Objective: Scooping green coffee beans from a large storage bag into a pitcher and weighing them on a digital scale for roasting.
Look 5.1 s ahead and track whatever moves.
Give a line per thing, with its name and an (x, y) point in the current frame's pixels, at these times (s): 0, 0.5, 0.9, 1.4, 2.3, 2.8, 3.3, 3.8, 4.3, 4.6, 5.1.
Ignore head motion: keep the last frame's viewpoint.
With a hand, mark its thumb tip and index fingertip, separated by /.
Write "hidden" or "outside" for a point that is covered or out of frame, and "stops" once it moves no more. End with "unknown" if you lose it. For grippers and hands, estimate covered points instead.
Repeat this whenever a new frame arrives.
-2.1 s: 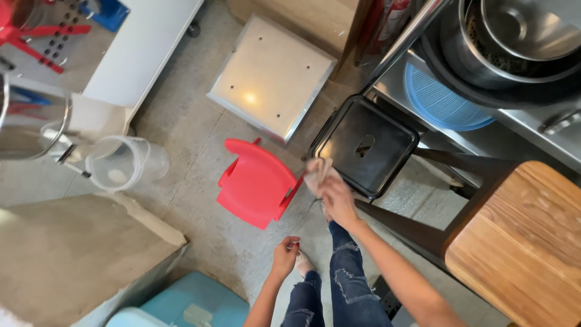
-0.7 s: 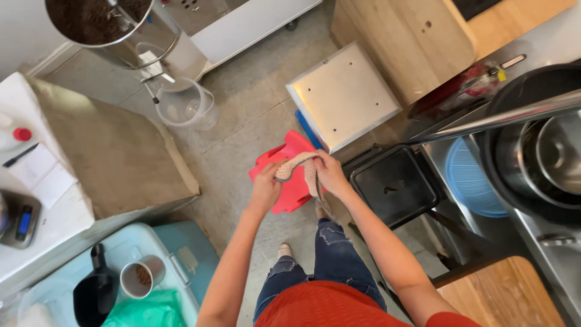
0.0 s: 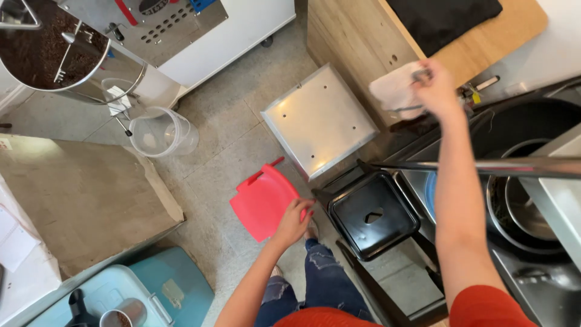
beige cloth: (399, 90) (407, 67) (424, 118) (367, 213) (367, 210) (367, 210) hidden hidden hidden hidden hidden
left hand: (312, 211)/(315, 202) (279, 218)/(282, 208) (280, 236)/(281, 229) (291, 254)/(290, 245) (222, 276)/(225, 268) (122, 278)/(125, 268) (124, 215)/(130, 208) (113, 100)/(117, 95) (106, 80)/(111, 75) (117, 73)/(116, 69) (99, 21)/(99, 21)
right hand: (416, 86)/(415, 65) (415, 67)/(425, 59) (425, 124)/(428, 119) (377, 216)/(390, 210) (242, 210)/(244, 217) (148, 196)/(151, 199) (82, 94)/(79, 92) outside outside outside outside

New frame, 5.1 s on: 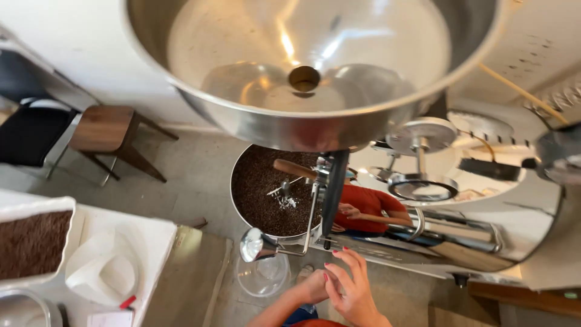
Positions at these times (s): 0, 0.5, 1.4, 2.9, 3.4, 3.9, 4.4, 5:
white plastic jug scoop with red cap: (103, 270) (103, 270) (103, 270) (103, 270) (100, 266) (124, 255) outside outside
left hand: (337, 286)/(337, 286) (311, 318)/(310, 316) outside outside outside outside outside outside
right hand: (328, 277)/(327, 267) (281, 313)/(276, 309) (65, 266)/(62, 257) outside (98, 312)/(97, 301) (99, 276)/(106, 269) outside outside

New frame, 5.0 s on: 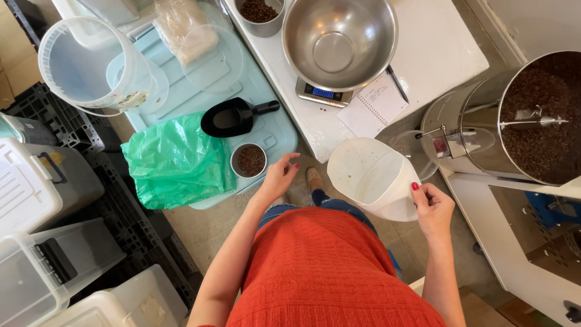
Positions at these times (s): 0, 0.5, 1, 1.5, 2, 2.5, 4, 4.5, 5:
white plastic jug scoop with red cap: (377, 179) (376, 177) (355, 173) (271, 189) (252, 218) (258, 222) (237, 177) (166, 235) (106, 211)
left hand: (296, 167)/(300, 156) (292, 178)/(299, 165) (282, 186)/(284, 168) (230, 248)/(229, 228) (191, 251)/(189, 230) (205, 250)/(209, 230) (217, 243)/(210, 231) (157, 291)/(158, 284) (67, 289)/(73, 286)
right hand: (414, 183)/(413, 198) (415, 179)/(416, 195) (393, 162)/(399, 180) (282, 176)/(295, 186) (256, 225)/(264, 236) (265, 236)/(274, 249) (225, 154)/(243, 163) (118, 230)/(137, 233) (44, 205)/(63, 212)

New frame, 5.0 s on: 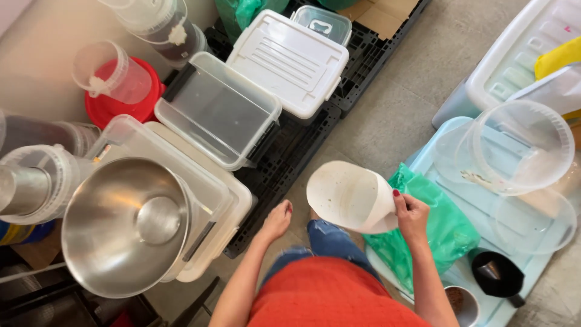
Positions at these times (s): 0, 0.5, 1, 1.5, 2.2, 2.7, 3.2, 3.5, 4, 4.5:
white plastic jug scoop with red cap: (352, 197) (373, 109) (439, 26) outside outside outside outside outside outside outside
left hand: (288, 213)/(290, 214) (311, 130)/(309, 134) (346, 43)/(344, 41) outside outside unknown
right hand: (397, 194)/(395, 211) (420, 106)/(416, 124) (486, 24)/(476, 38) outside outside outside outside outside outside outside

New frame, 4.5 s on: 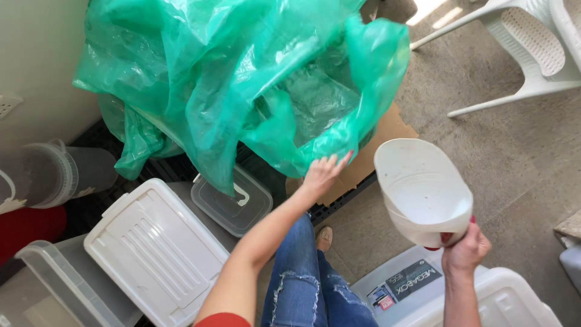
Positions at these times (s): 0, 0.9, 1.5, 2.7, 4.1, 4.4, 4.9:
white plastic jug scoop with red cap: (424, 193) (438, 211) (443, 223) (391, 148) (392, 138) (353, 124) (329, 110)
large green bag of green coffee beans: (322, 104) (317, 109) (315, 98) (319, 113) (314, 124) (335, 118) (332, 101)
left hand: (325, 163)/(343, 148) (329, 157)/(338, 145) (278, 69)/(271, 60) (344, 164)/(353, 143) (253, 46)/(248, 44) (233, 25)/outside (239, 33)/outside
right hand: (467, 225)/(462, 238) (473, 245)/(469, 260) (480, 259)/(476, 276) (343, 156)/(365, 148) (363, 183)/(420, 186) (325, 130)/(342, 126) (311, 106)/(334, 114)

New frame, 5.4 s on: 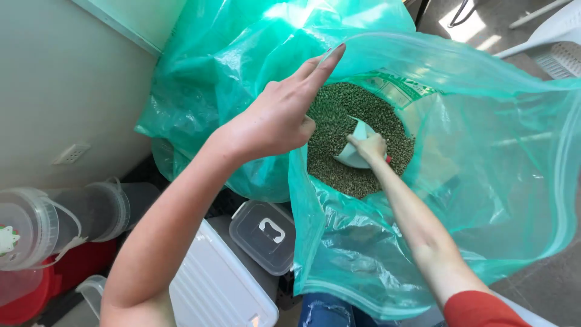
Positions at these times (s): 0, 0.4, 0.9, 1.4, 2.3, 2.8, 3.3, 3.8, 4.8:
white plastic jug scoop with red cap: (360, 145) (368, 143) (372, 147) (376, 165) outside outside outside outside outside
large green bag of green coffee beans: (390, 163) (408, 196) (410, 213) (427, 236) (404, 287) (404, 287) hidden hidden hidden
left hand: (299, 118)/(345, 44) (301, 121)/(358, 47) (264, 80)/(303, 31) (280, 141)/(322, 76) outside outside outside outside outside
right hand: (347, 134)/(363, 141) (406, 159)/(404, 164) (416, 160)/(413, 167) (427, 180)/(424, 186) outside outside outside outside outside

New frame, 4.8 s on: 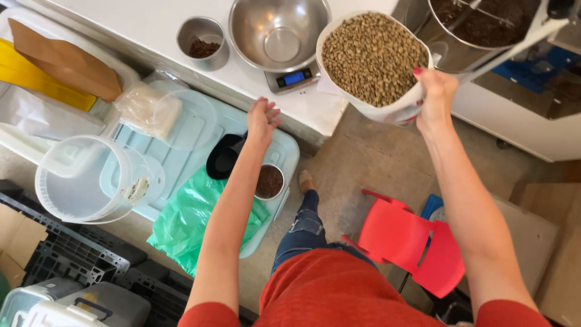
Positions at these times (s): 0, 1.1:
white plastic jug scoop with red cap: (377, 65) outside
left hand: (268, 101)/(264, 97) (266, 71)/(243, 65)
right hand: (418, 73)/(420, 85) (282, 13)/outside

